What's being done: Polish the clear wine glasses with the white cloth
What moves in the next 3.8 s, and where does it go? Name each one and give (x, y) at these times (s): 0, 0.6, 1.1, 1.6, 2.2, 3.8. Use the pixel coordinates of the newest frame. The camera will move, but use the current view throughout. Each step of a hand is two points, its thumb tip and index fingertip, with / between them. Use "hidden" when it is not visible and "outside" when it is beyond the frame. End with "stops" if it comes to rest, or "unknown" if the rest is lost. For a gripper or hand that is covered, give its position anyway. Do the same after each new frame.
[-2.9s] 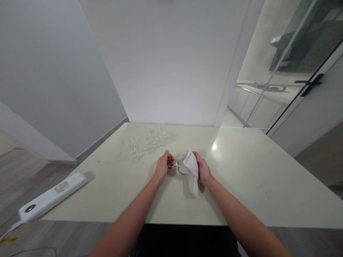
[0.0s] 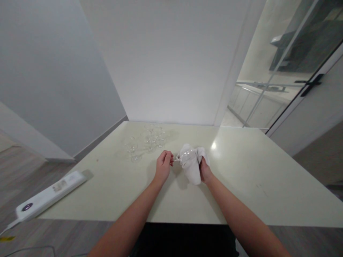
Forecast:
white cloth: (192, 166) (192, 167) (187, 176) (189, 178) (185, 177) (189, 169)
clear wine glass: (185, 157) (183, 163) (181, 163) (182, 164) (181, 162) (180, 143)
left hand: (171, 152)/(173, 159) (185, 167)/(179, 156) (180, 163)/(178, 153) (178, 163)/(182, 153) (183, 167)/(181, 155) (190, 147)/(179, 133)
right hand: (192, 157)/(185, 160) (184, 170)/(186, 166) (179, 177)/(179, 170) (182, 175)/(181, 174) (178, 178)/(177, 171) (183, 160)/(183, 160)

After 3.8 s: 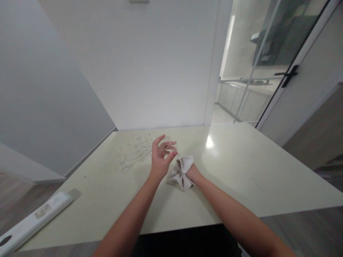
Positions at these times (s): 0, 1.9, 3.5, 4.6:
white cloth: (182, 173) (184, 184) (186, 166) (184, 168)
clear wine glass: (168, 148) (210, 144) stops
clear wine glass: (122, 160) (122, 160) (177, 162) (178, 162)
left hand: (178, 151)/(166, 138) (206, 147)/(198, 130) (174, 168)/(176, 154) (167, 162)/(166, 163)
right hand: (175, 165)/(175, 164) (173, 169)/(174, 168) (180, 161)/(178, 158) (183, 157)/(179, 157)

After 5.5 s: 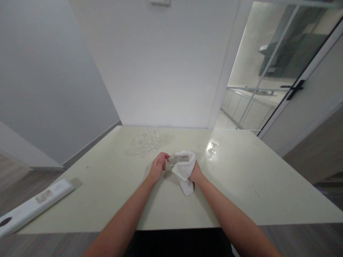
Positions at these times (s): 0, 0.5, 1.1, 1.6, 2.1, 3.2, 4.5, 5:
white cloth: (184, 170) (184, 172) (184, 173) (184, 172) (185, 173) (184, 181) (185, 183) (184, 172)
clear wine glass: (178, 162) (178, 162) (178, 162) (178, 163) (178, 163) (180, 171) (179, 170) (179, 158)
left hand: (165, 155)/(169, 158) (164, 154)/(166, 162) (162, 154)/(167, 162) (164, 154)/(166, 163) (164, 156)/(165, 163) (165, 161)/(165, 168) (166, 156)/(167, 164) (164, 153)/(166, 160)
right hand: (178, 167)/(180, 157) (176, 171)/(180, 156) (176, 172)/(179, 158) (177, 172)/(182, 155) (176, 172)/(177, 161) (178, 176)/(178, 172) (178, 175)/(176, 170) (190, 156)/(182, 160)

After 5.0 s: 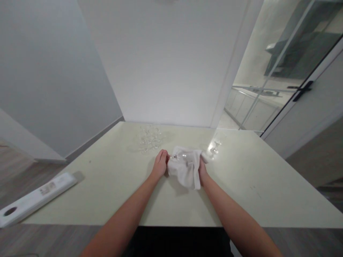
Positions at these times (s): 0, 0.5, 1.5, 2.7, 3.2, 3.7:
white cloth: (186, 170) (194, 162) (183, 171) (183, 174) (186, 163) (181, 170)
clear wine glass: (181, 156) (197, 152) (176, 160) (177, 160) (164, 150) (177, 159)
left hand: (166, 150)/(168, 158) (182, 164)/(181, 169) (178, 162)/(175, 153) (178, 164)/(178, 154) (162, 148)/(163, 144) (181, 166)/(173, 147)
right hand: (193, 154)/(184, 158) (189, 157)/(187, 156) (177, 173)/(177, 166) (178, 179)/(178, 171) (192, 154)/(186, 154) (181, 158)/(177, 158)

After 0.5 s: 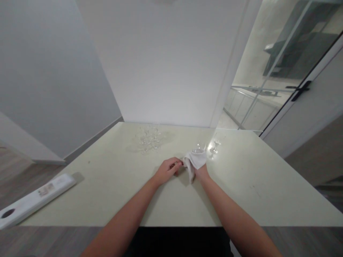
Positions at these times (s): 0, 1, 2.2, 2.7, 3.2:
white cloth: (194, 162) (183, 171) (183, 175) (185, 164) (181, 170)
clear wine glass: (196, 152) (176, 160) (176, 160) (163, 150) (177, 159)
left hand: (181, 164)/(181, 169) (178, 162)/(175, 153) (178, 164)/(177, 154) (161, 148)/(163, 144) (180, 166)/(173, 148)
right hand: (188, 157)/(187, 156) (177, 173)/(176, 166) (178, 179)/(178, 171) (191, 154)/(186, 154) (181, 158)/(176, 158)

